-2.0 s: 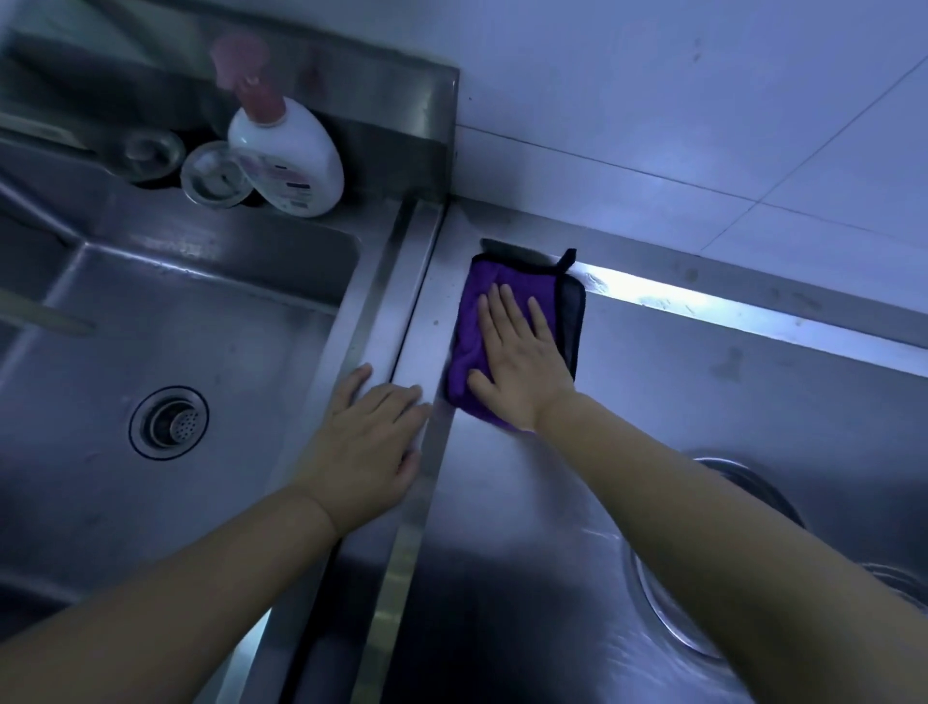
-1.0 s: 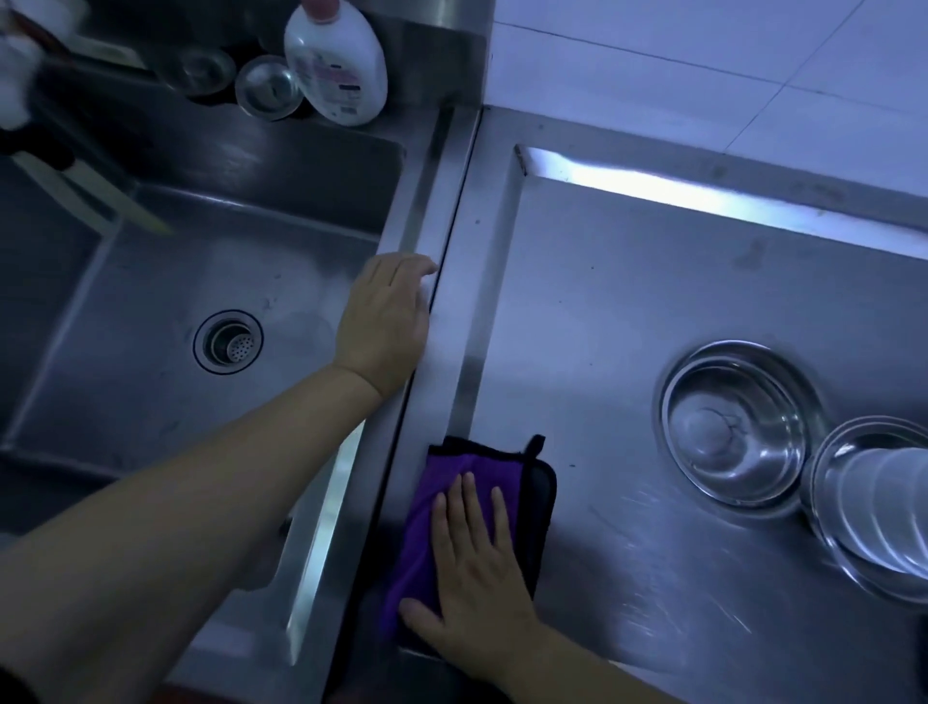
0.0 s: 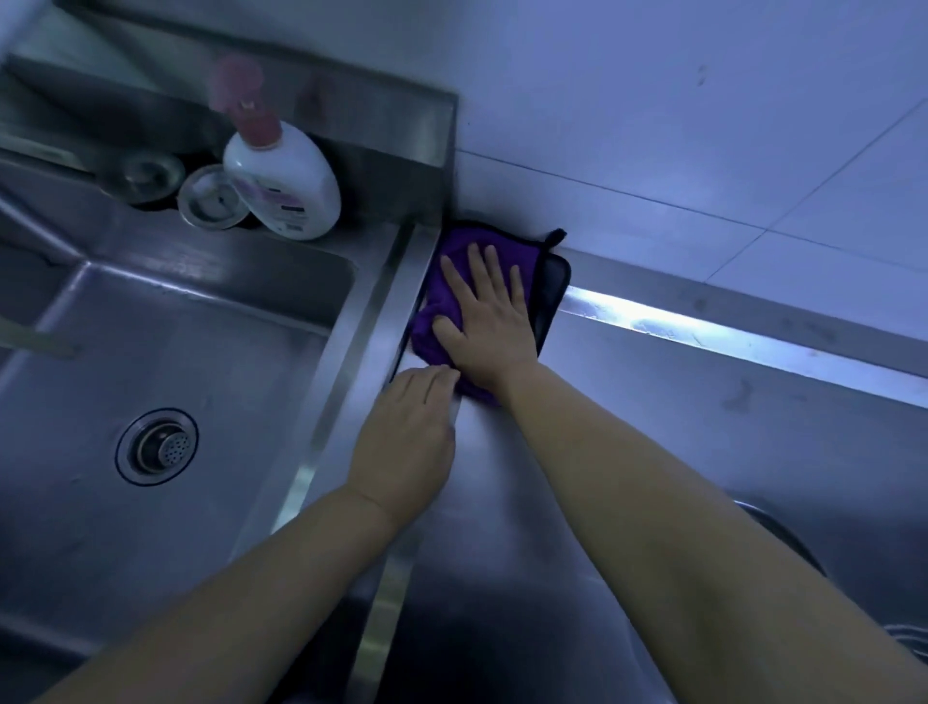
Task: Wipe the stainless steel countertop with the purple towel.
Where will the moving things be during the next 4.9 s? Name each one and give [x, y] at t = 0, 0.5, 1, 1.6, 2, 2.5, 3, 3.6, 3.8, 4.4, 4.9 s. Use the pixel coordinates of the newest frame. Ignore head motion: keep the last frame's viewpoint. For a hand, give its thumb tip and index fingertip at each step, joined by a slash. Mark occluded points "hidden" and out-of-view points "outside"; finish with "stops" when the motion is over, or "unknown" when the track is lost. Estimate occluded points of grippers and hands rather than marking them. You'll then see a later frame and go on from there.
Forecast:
purple towel with black trim: [490, 302] [610, 329] [777, 410] [625, 495] [545, 693] outside outside stops
steel basin with stacked white bowls: [908, 642] [908, 642] [908, 642] [908, 642] [908, 642] [908, 642] [908, 642] [770, 645] [774, 648] [780, 652] [700, 544]
left hand: [432, 432]/[440, 380] [504, 459]/[510, 385] [506, 457]/[515, 388] [507, 455]/[510, 404] [486, 548]/[498, 490] outside/[622, 677] outside outside outside outside [689, 612]/[687, 575]
right hand: [439, 316]/[448, 256] [564, 335]/[591, 279] [734, 380]/[801, 365] [575, 512]/[603, 447] outside/[516, 660] outside outside outside outside outside [891, 646]/[895, 665]

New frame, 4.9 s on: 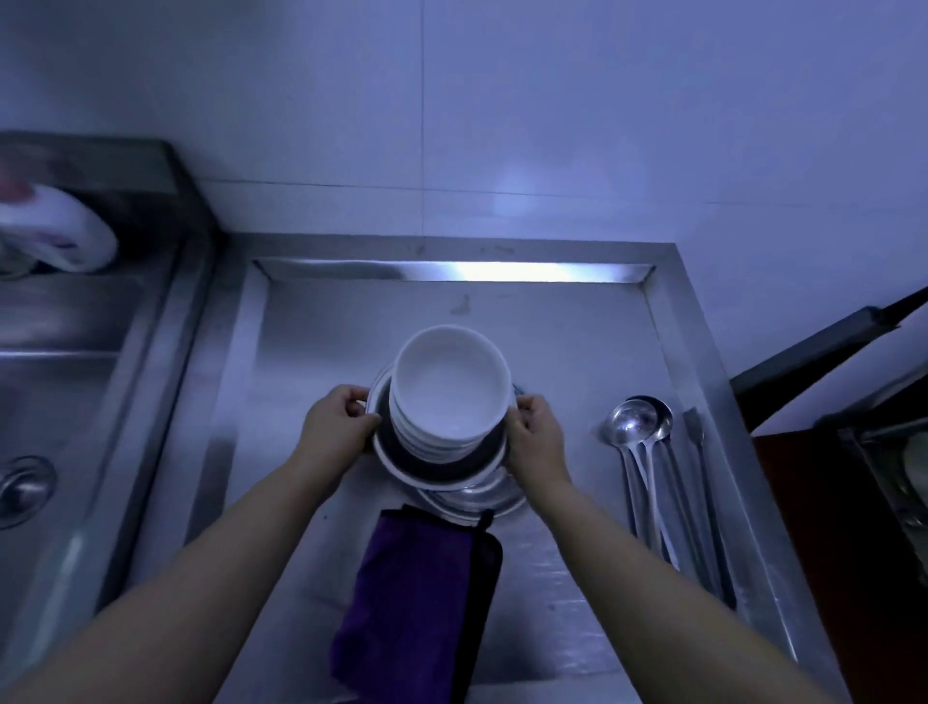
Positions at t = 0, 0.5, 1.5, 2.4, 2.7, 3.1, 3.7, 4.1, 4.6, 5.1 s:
purple towel with black trim: [418, 607] [418, 607] [418, 607] [392, 572] [355, 464] [423, 343] [387, 386] [351, 516] [516, 559] [424, 600]
steel basin with stacked white bowls: [445, 406] [319, 355] [280, 279] stops
left hand: [376, 421]/[375, 402] [255, 378]/[252, 366] [218, 303]/[217, 300] [276, 447]/[284, 433] [270, 422]/[276, 409] [300, 407]/[308, 394] [251, 431]/[258, 418] [265, 448]/[273, 435] [299, 562]/[312, 539] [186, 600]/[191, 580]
right hand: [503, 404]/[504, 413] [377, 344]/[380, 354] [341, 281]/[347, 287] [319, 625]/[349, 548] [297, 482]/[335, 426] [370, 341]/[403, 302] [327, 402]/[355, 357] [291, 562]/[306, 495] [471, 608]/[472, 539] [355, 663]/[374, 572]

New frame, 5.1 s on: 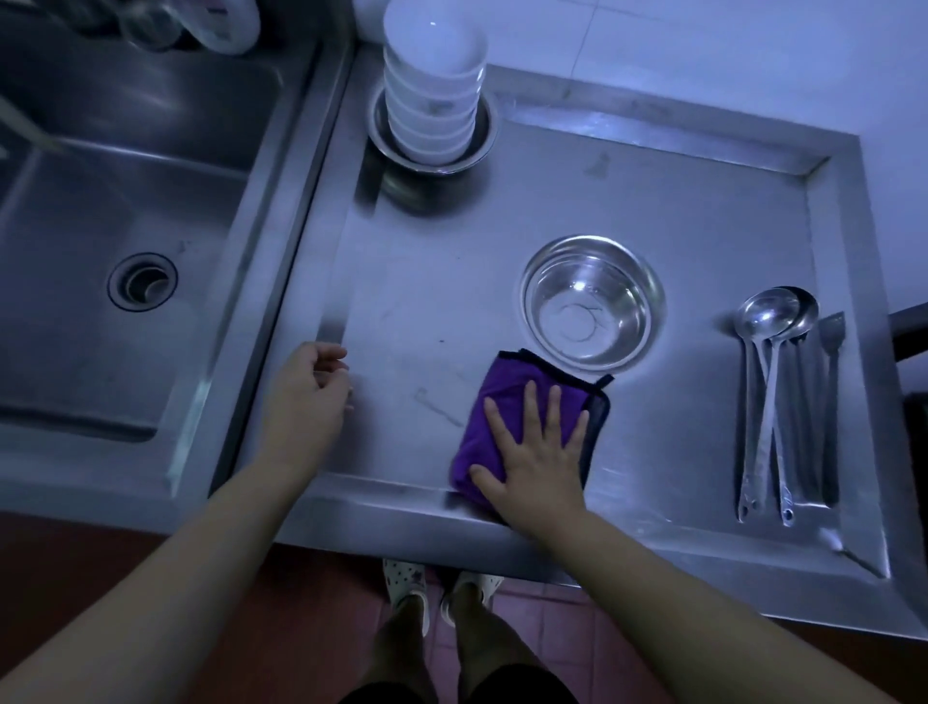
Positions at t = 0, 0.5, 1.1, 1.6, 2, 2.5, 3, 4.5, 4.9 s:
purple towel with black trim: [531, 433] [350, 466] [591, 499] [643, 414] [628, 372] [588, 344] [595, 323] [600, 316] [605, 338]
left hand: [337, 368]/[344, 351] [247, 369]/[255, 355] [415, 380]/[426, 371] [494, 374]/[508, 356] [553, 369]/[544, 346] [557, 354]/[545, 354] [562, 364]/[551, 360] stops
right hand: [470, 464]/[491, 396] [299, 519]/[306, 448] [549, 537]/[561, 472] [592, 425]/[619, 374] [596, 383]/[595, 354] [568, 334]/[544, 315] [580, 320]/[576, 297] [590, 316]/[584, 292] [594, 326]/[580, 323]

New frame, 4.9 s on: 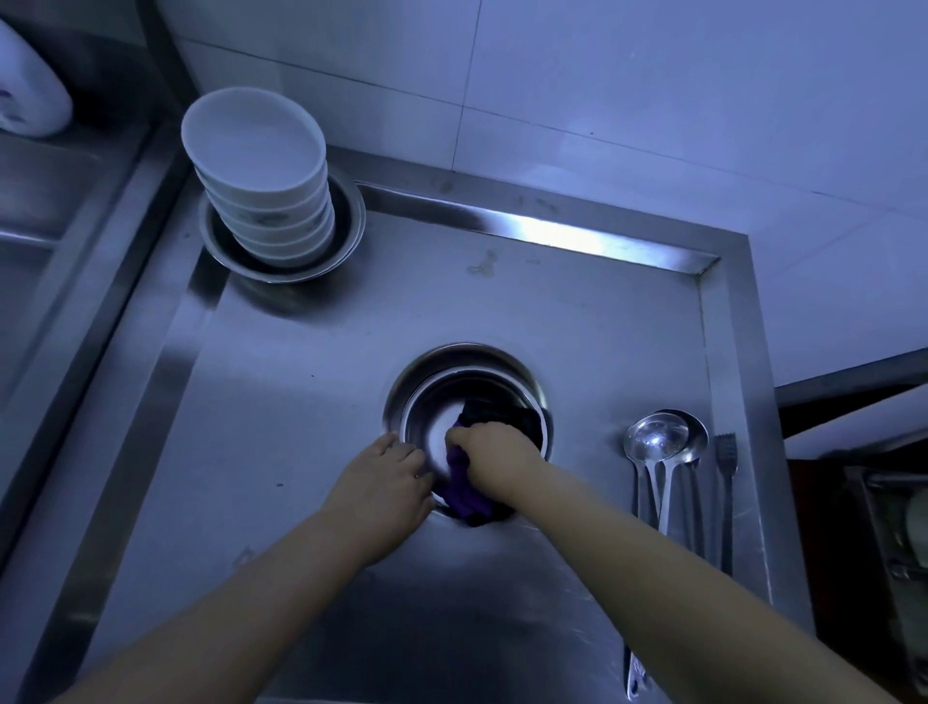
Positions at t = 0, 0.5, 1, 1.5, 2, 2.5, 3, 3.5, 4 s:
purple towel with black trim: [490, 462] [543, 458] [509, 508] [441, 621] [358, 575] [521, 584] [571, 449] [537, 320] [518, 272]
left hand: [427, 510]/[415, 500] [431, 503]/[415, 493] [415, 512]/[401, 489] [328, 561]/[353, 485] [273, 534]/[298, 463] [382, 556]/[423, 510] [486, 484]/[498, 428] [470, 414]/[461, 374] [483, 408]/[486, 355]
right hand: [472, 455]/[459, 448] [579, 463]/[560, 458] [459, 556]/[465, 499] [365, 680]/[380, 599] [290, 644]/[304, 575] [464, 623]/[480, 559] [530, 472]/[543, 420] [499, 335]/[506, 291] [492, 303]/[486, 258]

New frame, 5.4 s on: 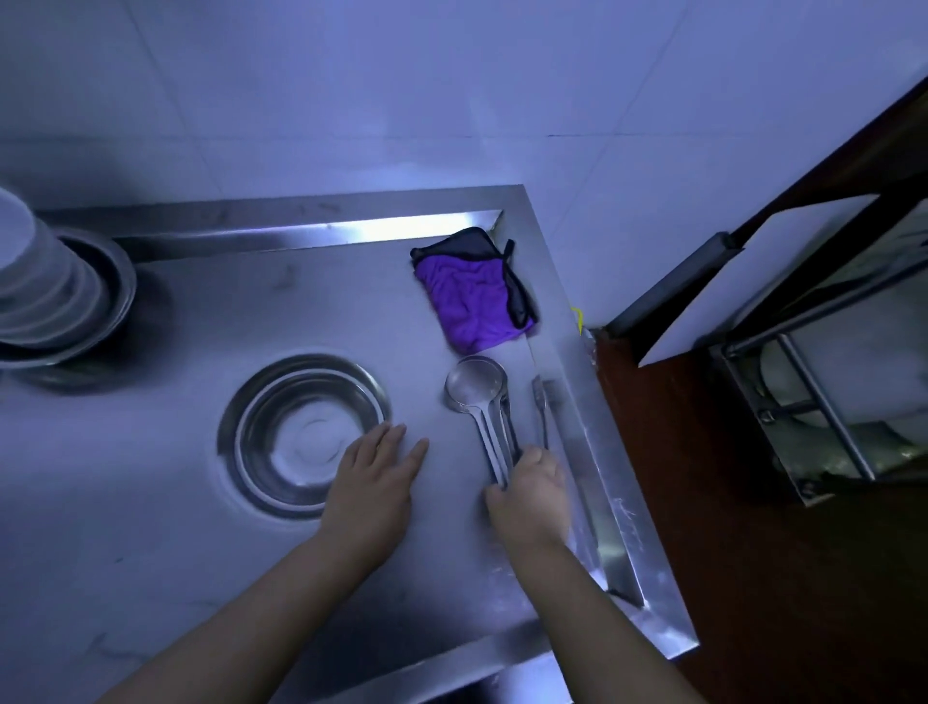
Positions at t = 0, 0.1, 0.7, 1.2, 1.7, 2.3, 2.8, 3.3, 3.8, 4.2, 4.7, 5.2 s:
purple towel with black trim: [473, 290] [473, 290] [473, 290] [473, 290] [473, 290] [473, 290] [456, 265] [442, 367] [462, 525] [442, 398] [466, 259] [496, 351]
bunch of steel ladles and tongs: [515, 450] [512, 452] [470, 449] [214, 575] [168, 616] [144, 624] stops
left hand: [389, 507]/[408, 464] [376, 518]/[397, 466] [287, 519]/[300, 452] outside outside [250, 488]/[262, 436] [384, 473]/[377, 400] [329, 439]/[305, 396] [347, 452]/[333, 416] [368, 407]/[351, 374] [434, 404]/[398, 339] [432, 407]/[402, 353]
right hand: [504, 485]/[524, 459] [510, 485]/[525, 464] [481, 496]/[484, 476] [221, 607]/[200, 601] [165, 663]/[151, 643] [370, 424]/[371, 383] [411, 290]/[411, 252] [424, 430]/[401, 387] [460, 613]/[430, 569] [409, 437]/[389, 389] [439, 276]/[431, 238] [469, 370]/[462, 324]

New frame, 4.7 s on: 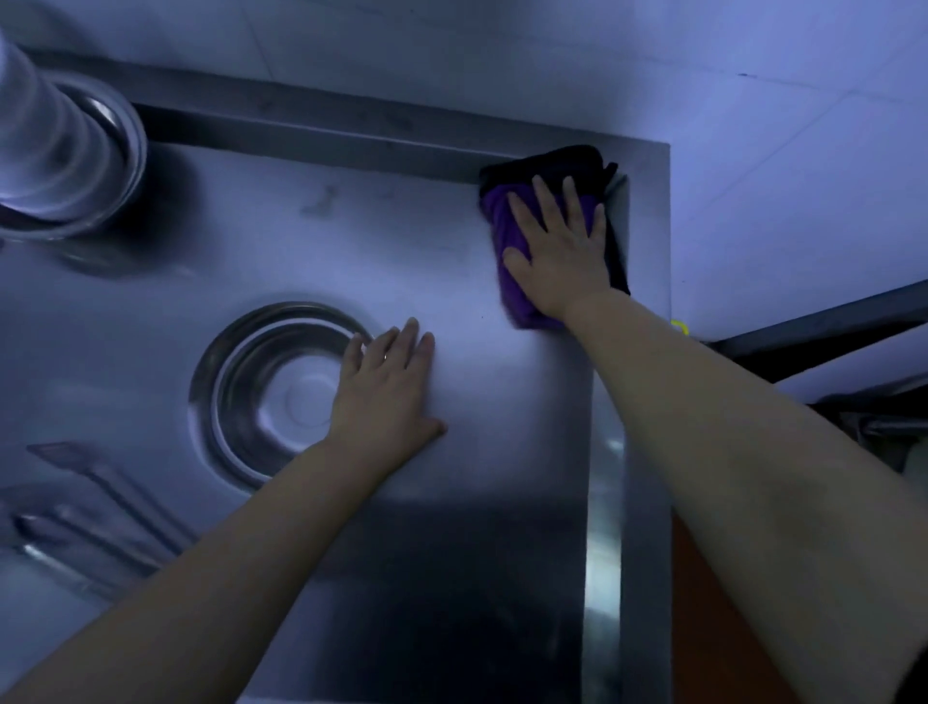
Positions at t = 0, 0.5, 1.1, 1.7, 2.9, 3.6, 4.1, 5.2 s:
purple towel with black trim: [554, 235] [550, 371] [422, 616] outside outside [621, 417] [629, 229] [389, 175]
left hand: [446, 417]/[426, 323] [440, 421]/[424, 343] [217, 586]/[225, 508] [178, 688]/[183, 599] [359, 674]/[408, 606] [485, 449]/[509, 368] [482, 382]/[491, 284] [358, 370]/[359, 330]
right hand: [509, 251]/[515, 197] [504, 387]/[515, 325] [348, 631]/[366, 557] outside outside/[570, 665] [569, 434]/[592, 374] [583, 233]/[606, 173] [349, 201]/[323, 153]

